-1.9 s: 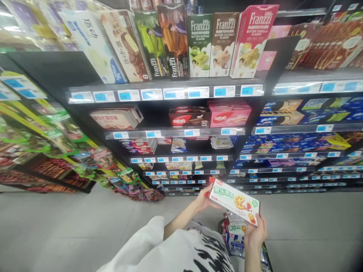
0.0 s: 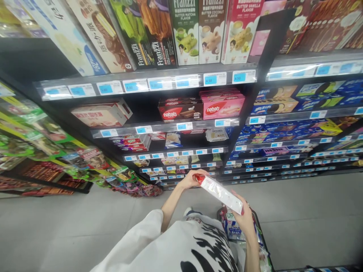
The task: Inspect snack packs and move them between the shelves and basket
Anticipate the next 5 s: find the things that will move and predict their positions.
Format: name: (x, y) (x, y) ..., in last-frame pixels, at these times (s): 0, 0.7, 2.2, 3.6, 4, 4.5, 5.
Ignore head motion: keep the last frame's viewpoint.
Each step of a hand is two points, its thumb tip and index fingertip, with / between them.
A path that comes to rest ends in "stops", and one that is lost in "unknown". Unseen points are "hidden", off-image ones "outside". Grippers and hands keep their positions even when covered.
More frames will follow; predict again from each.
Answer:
white and red fruit biscuit pack: (220, 193) (222, 192) (224, 192) (149, 143) (129, 141) (125, 141) (130, 140)
left hand: (204, 188)/(206, 177) (207, 175)/(210, 169) (204, 174)/(209, 173) (132, 149)/(138, 146) (122, 141)/(125, 139) (125, 139)/(123, 136) (132, 136)/(126, 136)
right hand: (231, 207)/(233, 194) (237, 206)/(240, 203) (248, 197)/(243, 198) (178, 169)/(179, 169) (172, 169)/(174, 169) (169, 170)/(171, 170) (169, 171)/(172, 172)

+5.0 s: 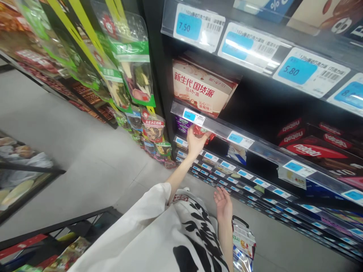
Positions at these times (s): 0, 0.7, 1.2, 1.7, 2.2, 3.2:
left hand: (210, 132)/(200, 125) (206, 129)/(199, 124) (217, 134)/(214, 129) (208, 130)/(208, 134) (212, 131)/(210, 131) (215, 185)/(214, 184)
right hand: (224, 191)/(222, 188) (217, 186)/(216, 185) (212, 185)/(211, 184) (215, 185)/(214, 184) (214, 185)/(212, 185) (226, 215)/(224, 213)

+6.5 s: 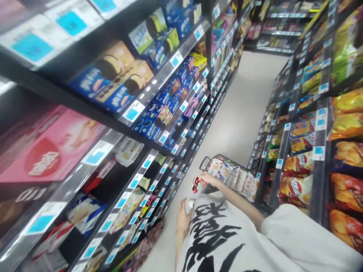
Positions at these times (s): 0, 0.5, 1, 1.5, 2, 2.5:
white and red fruit biscuit pack: (197, 184) (185, 204) (186, 210) (161, 204) (184, 185) (185, 185)
left hand: (192, 209)/(188, 199) (193, 201)/(184, 195) unknown
right hand: (197, 179)/(200, 182) (191, 193)/(196, 193) (180, 192)/(186, 192) (184, 204)/(182, 199) (200, 164)/(193, 159) (203, 163)/(195, 159)

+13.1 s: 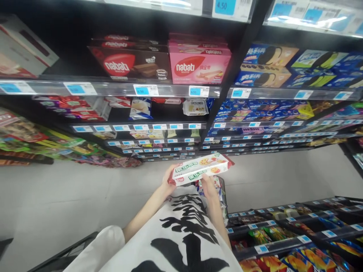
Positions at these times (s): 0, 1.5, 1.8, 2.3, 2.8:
white and red fruit biscuit pack: (201, 168) (168, 157) (147, 152) (112, 149) (85, 138)
right hand: (202, 173)/(204, 163) (173, 155)/(174, 154) (159, 151)/(153, 155) (116, 151)/(123, 145) (88, 138)/(106, 129)

